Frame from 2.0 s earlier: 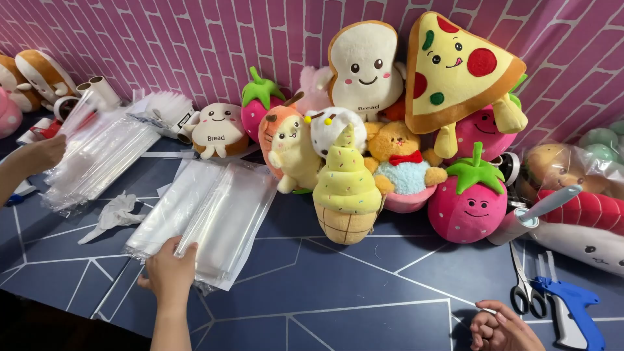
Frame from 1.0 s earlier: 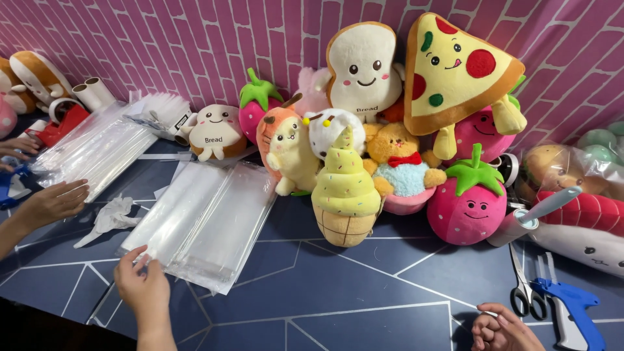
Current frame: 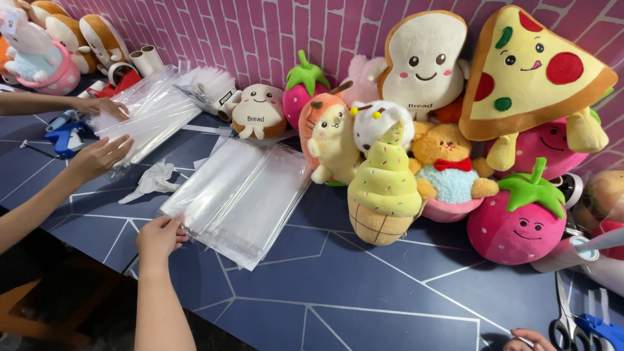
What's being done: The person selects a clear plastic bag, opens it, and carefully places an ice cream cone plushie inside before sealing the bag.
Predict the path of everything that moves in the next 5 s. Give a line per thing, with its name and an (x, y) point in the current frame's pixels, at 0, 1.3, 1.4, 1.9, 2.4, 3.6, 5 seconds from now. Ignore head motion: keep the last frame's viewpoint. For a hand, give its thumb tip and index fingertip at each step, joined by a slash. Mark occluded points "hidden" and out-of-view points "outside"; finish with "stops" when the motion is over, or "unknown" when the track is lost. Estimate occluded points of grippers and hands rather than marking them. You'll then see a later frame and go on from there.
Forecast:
left hand: (181, 218)/(174, 221) (170, 215)/(168, 217) (166, 218)/(163, 219) (159, 227)/(163, 223) (159, 224)/(164, 219) (158, 229)/(160, 229) (148, 226)/(154, 237)
right hand: (540, 340)/(515, 328) (526, 343)/(507, 333) (526, 343)/(507, 333) (527, 344)/(508, 332) (526, 342)/(508, 331) stops

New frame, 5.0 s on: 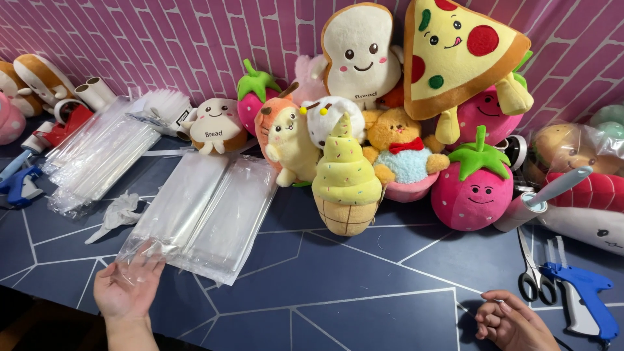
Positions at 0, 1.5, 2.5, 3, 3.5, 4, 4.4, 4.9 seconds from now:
single clear plastic bag: (170, 216) (170, 219) (167, 217) (168, 230) (172, 238) (165, 242) (172, 241) (172, 238)
left hand: (114, 264)/(122, 274) (123, 266)/(136, 254) (115, 274)/(122, 274) (133, 281)/(145, 280) (163, 301)/(184, 300) (116, 304)/(101, 307) (161, 293)/(144, 272) (132, 275)/(142, 267)
right hand: (500, 302)/(484, 295) (503, 302)/(487, 295) (504, 304)/(489, 298) (503, 302)/(487, 296) (353, 307)/(352, 305) (214, 302)/(214, 295) (178, 309)/(161, 267) (165, 276)/(159, 272)

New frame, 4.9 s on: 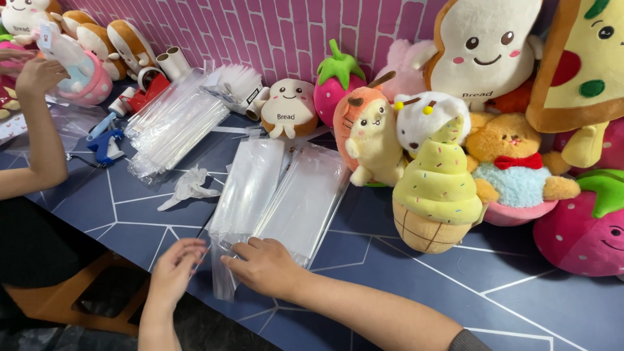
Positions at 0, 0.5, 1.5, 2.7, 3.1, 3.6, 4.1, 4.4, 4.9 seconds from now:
single clear plastic bag: (239, 224) (240, 238) (242, 245) (246, 255) (252, 261) (265, 280) (304, 310) (321, 310) (387, 343)
left hand: (197, 252)/(206, 245) (221, 220)/(221, 214) (226, 218)/(221, 210) (234, 200)/(218, 214) (242, 199)/(223, 204) (245, 196)/(226, 206) (242, 197)/(225, 208) (241, 199)/(223, 205) (234, 201)/(219, 201)
right hand: (230, 262)/(225, 257) (234, 290)/(229, 281) (251, 303)/(244, 295) (266, 316)/(258, 304) (275, 318)/(265, 308) (291, 346)/(278, 331) outside/(335, 342) outside outside

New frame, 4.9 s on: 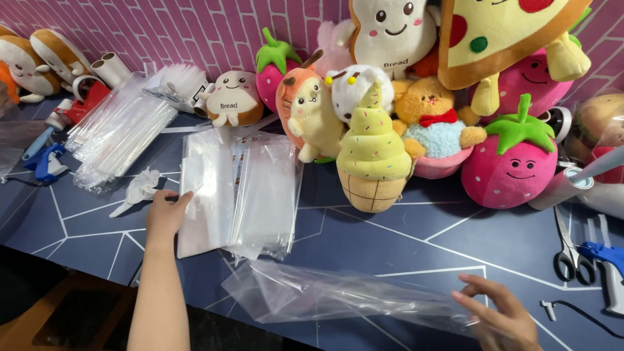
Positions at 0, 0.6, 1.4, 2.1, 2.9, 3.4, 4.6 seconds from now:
single clear plastic bag: (346, 295) (442, 283) (439, 279) (431, 277) (421, 272) (423, 276) (434, 271)
folded stack of clear plastic bags: (207, 192) (207, 193) (204, 177) (212, 181) stops
left hand: (190, 194)/(176, 197) (192, 258)/(189, 229) (182, 234)/(171, 214) (222, 215)/(200, 190) (270, 250)/(269, 227) (253, 237)/(238, 217) (345, 306)/(339, 277)
right hand: (479, 312)/(452, 297) (597, 292)/(573, 285) (574, 288)/(553, 284) (579, 283)/(553, 282) (558, 281)/(535, 281) (571, 283)/(544, 282) (583, 307)/(577, 293)

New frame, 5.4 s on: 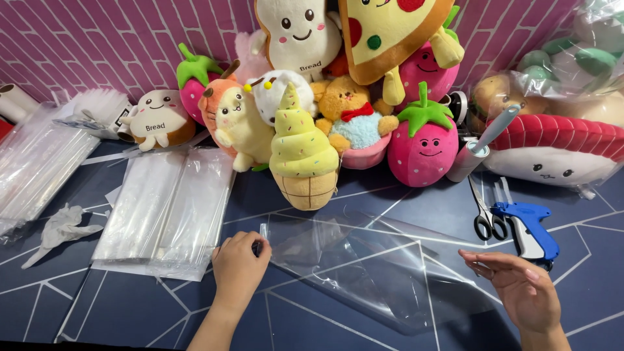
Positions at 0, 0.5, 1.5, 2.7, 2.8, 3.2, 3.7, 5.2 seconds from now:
single clear plastic bag: (375, 273) (371, 266) (371, 279) (413, 290) (413, 288) (387, 286) (364, 266) (327, 278)
left hand: (264, 245)/(264, 248) (221, 236)/(222, 242) (318, 301)/(321, 277) outside/(388, 330) (375, 350)/(382, 328) (350, 228)/(337, 186) (308, 188)/(310, 197) (278, 217)/(279, 235)
right hand: (525, 273)/(480, 257) (575, 278)/(529, 257) (485, 261)/(495, 237) (461, 188)/(463, 179) (443, 187)/(445, 180) (411, 174)/(410, 171) (399, 169)/(400, 183) (355, 207)/(361, 222)

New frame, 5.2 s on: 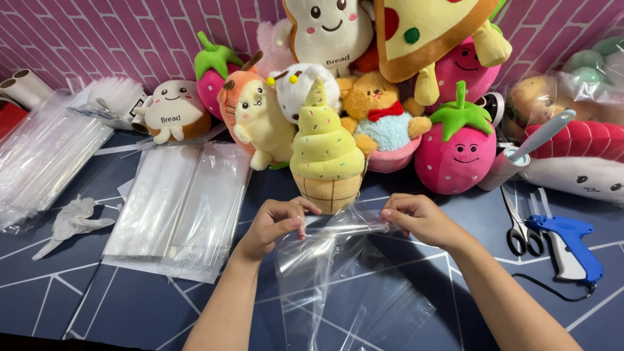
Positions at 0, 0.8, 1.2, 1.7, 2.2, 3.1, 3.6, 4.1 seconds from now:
single clear plastic bag: (351, 288) (368, 291) (375, 288) (368, 292) (388, 326) (347, 291) (337, 275) (342, 283)
left hand: (302, 220)/(301, 239) (315, 204)/(316, 223) (321, 218)/(313, 235) (284, 210)/(281, 225) (315, 229)/(318, 221) (287, 202)/(285, 205) (288, 201)/(284, 197) (299, 208)/(289, 201)
right hand: (382, 212)/(387, 228) (415, 217)/(405, 229) (430, 204)/(426, 222) (421, 194)/(423, 217) (543, 247)/(524, 263) (390, 191)/(390, 197) (382, 193)/(382, 200) (368, 189)/(365, 194)

